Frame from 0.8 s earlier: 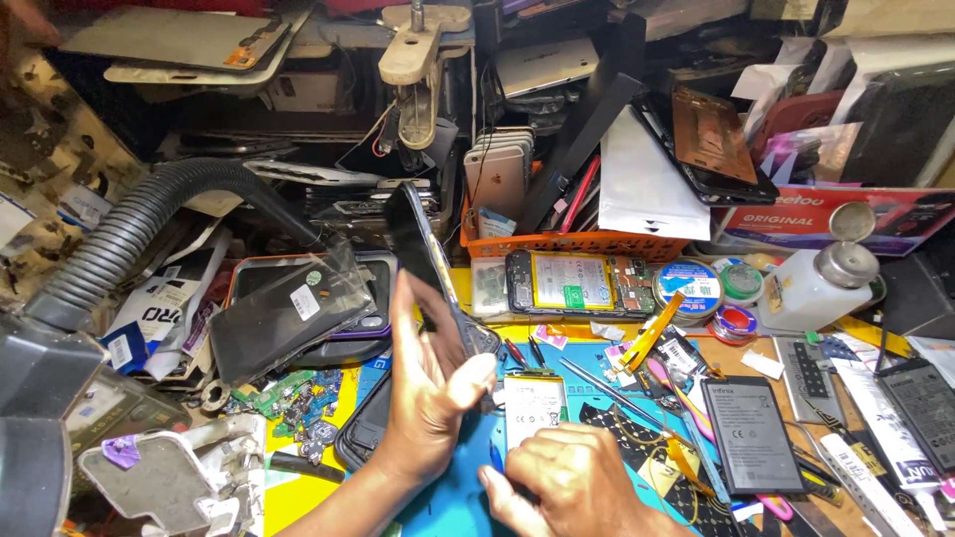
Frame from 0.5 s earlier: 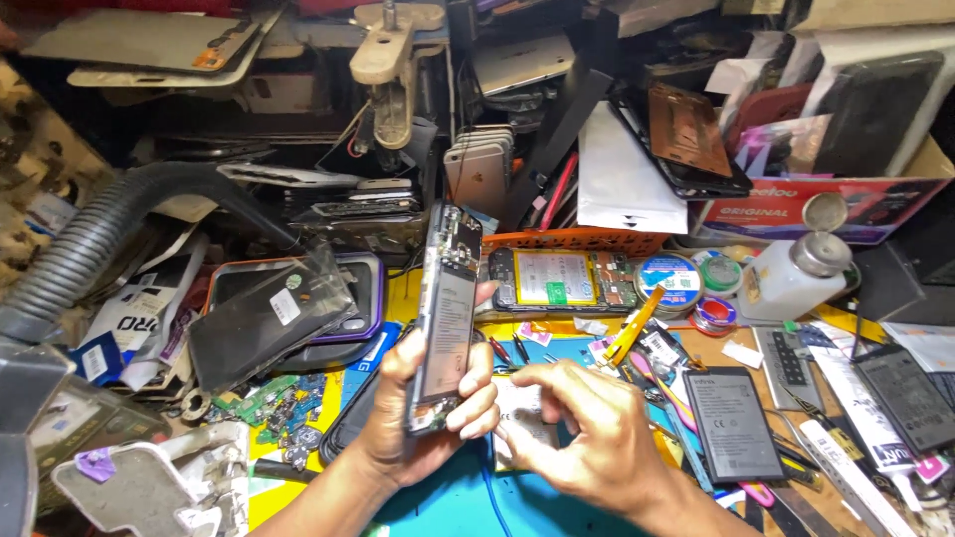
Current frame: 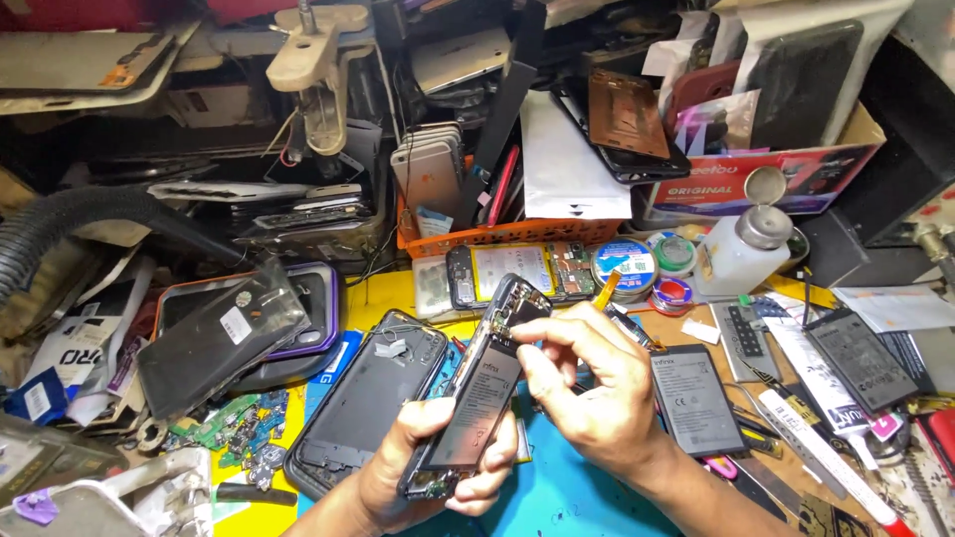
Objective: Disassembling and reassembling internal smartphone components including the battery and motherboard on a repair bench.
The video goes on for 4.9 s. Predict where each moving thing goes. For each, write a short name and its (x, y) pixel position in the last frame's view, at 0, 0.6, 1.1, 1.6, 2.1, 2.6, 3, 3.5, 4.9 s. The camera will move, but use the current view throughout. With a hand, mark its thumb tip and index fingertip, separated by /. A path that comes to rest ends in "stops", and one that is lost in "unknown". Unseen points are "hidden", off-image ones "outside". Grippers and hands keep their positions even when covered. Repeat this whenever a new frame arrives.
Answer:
opened smartphone with exposed internals: (477, 388) (481, 392) (475, 385) (465, 379) (468, 379) (474, 388) (465, 376) (441, 354) (431, 361)
gray Infinix phone battery: (477, 406) (482, 411) (474, 402) (465, 396) (467, 397) (473, 405) (477, 398) (585, 347) hidden
black-edged Infinix battery with CE label: (695, 400) (695, 400) (695, 400) (695, 400) (695, 400) (695, 400) (695, 400) (695, 400) (441, 375)
left hand: (451, 402)/(488, 465) (469, 411)/(491, 464) (451, 397)/(486, 460) (449, 387)/(485, 456) (446, 388)/(485, 457) (463, 398)/(487, 460) (446, 382)/(491, 432) (421, 364)/(479, 375) (363, 330)/(465, 311)
right hand: (526, 350)/(515, 337) (530, 350)/(519, 346) (519, 354)/(511, 349) (508, 360)/(499, 340) (508, 367)/(501, 349) (518, 364)/(506, 353) (527, 368)/(526, 363) (603, 308)/(606, 280) (465, 362)/(466, 342)

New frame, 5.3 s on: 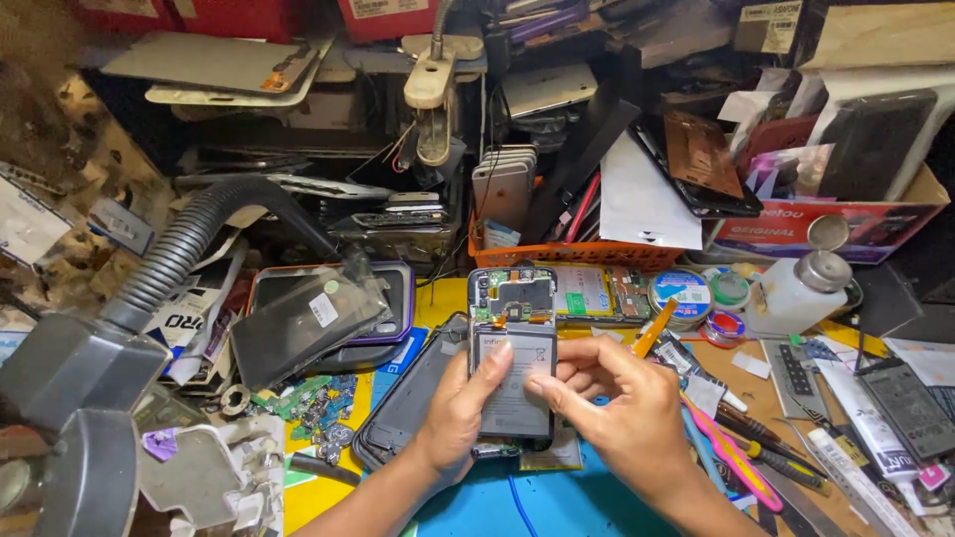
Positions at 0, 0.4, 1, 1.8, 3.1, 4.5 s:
opened smartphone with exposed internals: (513, 358) (515, 362) (512, 362) (522, 377) (549, 406) (548, 407)
black-edged Infinix battery with CE label: (513, 383) (516, 387) (512, 376) (524, 397) (548, 433) (550, 437)
left hand: (506, 347)/(536, 337) (508, 352)/(523, 331) (491, 338)/(510, 326) (516, 354)/(525, 324) (534, 383)/(547, 384) (533, 390)/(543, 386)
right hand: (534, 387)/(552, 362) (531, 392)/(556, 358) (530, 392)/(553, 321) (548, 370)/(567, 325) (555, 376)/(573, 340) (552, 383)/(566, 344)

